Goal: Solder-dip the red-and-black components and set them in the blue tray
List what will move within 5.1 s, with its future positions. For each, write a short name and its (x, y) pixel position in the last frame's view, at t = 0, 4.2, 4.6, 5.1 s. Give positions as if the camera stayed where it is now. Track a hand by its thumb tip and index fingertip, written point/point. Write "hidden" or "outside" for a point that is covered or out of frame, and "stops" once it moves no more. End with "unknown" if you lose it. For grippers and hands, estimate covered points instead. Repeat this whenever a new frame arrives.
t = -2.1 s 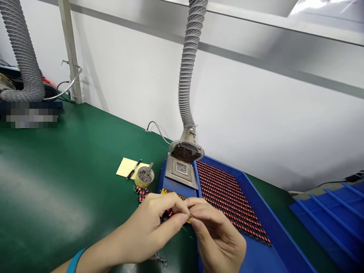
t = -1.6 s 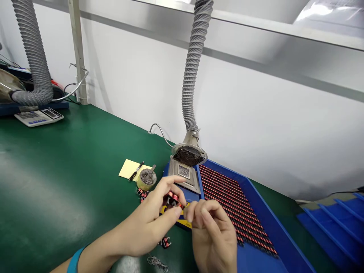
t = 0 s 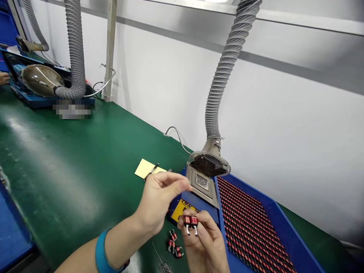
red-and-black coil component: (171, 246) (171, 246) (188, 239) (223, 225)
right hand: (199, 222)/(196, 218) (274, 253)/(277, 257) outside (239, 231)/(229, 222)

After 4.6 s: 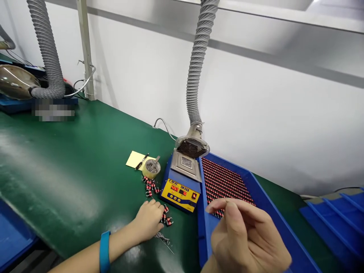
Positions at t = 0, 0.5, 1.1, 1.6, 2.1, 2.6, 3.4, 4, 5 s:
red-and-black coil component: (172, 206) (189, 185) (185, 185) (184, 198) (181, 196) (181, 197) (173, 189) (170, 186) hidden
left hand: (160, 223)/(162, 216) (194, 192)/(200, 183) (180, 163)/(178, 156) (195, 209)/(199, 175) (193, 205)/(197, 175) (193, 204)/(197, 176) (191, 185)/(193, 189) (189, 179)/(186, 188) (188, 186)/(190, 193)
right hand: (227, 202)/(226, 203) (200, 183)/(196, 181) (191, 182)/(189, 178) (197, 189)/(191, 194) (193, 188)/(188, 188) (193, 185)/(189, 189) (194, 186)/(192, 189) (192, 187)/(195, 184) (196, 192)/(192, 189)

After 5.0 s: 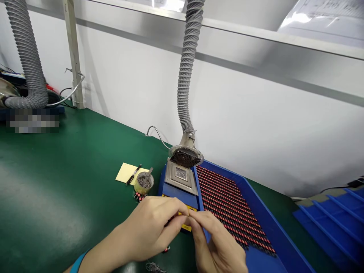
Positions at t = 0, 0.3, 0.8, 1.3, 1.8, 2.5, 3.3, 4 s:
red-and-black coil component: hidden hidden (172, 221) (169, 222) (169, 222) (171, 217) (175, 211) (167, 212)
left hand: (183, 213)/(186, 222) (184, 215)/(186, 225) (184, 216)/(188, 227) (186, 217)/(189, 228) (185, 215)/(189, 225) (187, 219)/(188, 232) (184, 202)/(185, 202) (179, 200)/(179, 200)
right hand: (192, 219)/(188, 218) (200, 215)/(195, 230) (198, 217)/(195, 227) (197, 222)/(194, 225) (192, 219)/(191, 217) (200, 218)/(197, 223) (179, 207)/(180, 202) (172, 209)/(173, 206)

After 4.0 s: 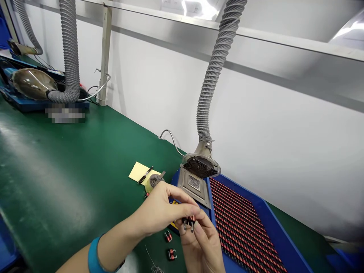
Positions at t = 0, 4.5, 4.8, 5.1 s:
right hand: (195, 218)/(194, 216) (263, 242)/(263, 238) (271, 229)/(241, 236) (254, 228)/(238, 258)

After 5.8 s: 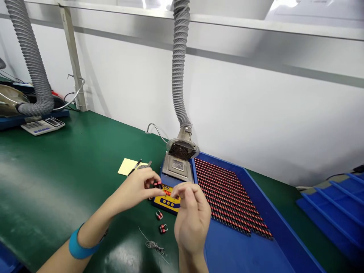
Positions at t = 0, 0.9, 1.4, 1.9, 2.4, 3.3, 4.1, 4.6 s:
red-and-black coil component: (158, 186) (157, 182) (166, 180) (166, 198) (164, 194) (155, 188) (154, 188) (151, 186)
left hand: (162, 193)/(159, 188) (165, 170)/(163, 176) (170, 181)/(172, 164) (176, 216)/(180, 175) (173, 209)/(177, 175) (168, 185)/(168, 195) (168, 186)/(167, 198) (166, 183)/(166, 193)
right hand: (188, 185)/(178, 192) (161, 183)/(164, 180) (171, 182)/(172, 177) (183, 184)/(179, 195) (173, 187)/(170, 193) (171, 187)/(170, 189) (176, 186)/(172, 196) (175, 192)/(175, 186)

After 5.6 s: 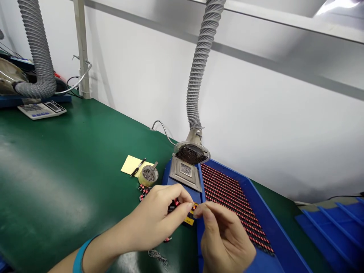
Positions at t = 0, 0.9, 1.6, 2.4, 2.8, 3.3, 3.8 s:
red-and-black coil component: (174, 204) (176, 206) (176, 205) (170, 196) (175, 208) (182, 209) hidden
left hand: (191, 201)/(189, 213) (193, 204)/(192, 218) (192, 203)/(191, 218) (189, 196)/(187, 207) (192, 206)/(191, 219) (193, 209)/(197, 222) (194, 209)/(198, 221)
right hand: (203, 208)/(204, 205) (195, 208)/(195, 210) (195, 212)/(200, 203) (186, 216)/(183, 220) (198, 212)/(193, 206) (210, 213)/(204, 208) (211, 213)/(206, 219)

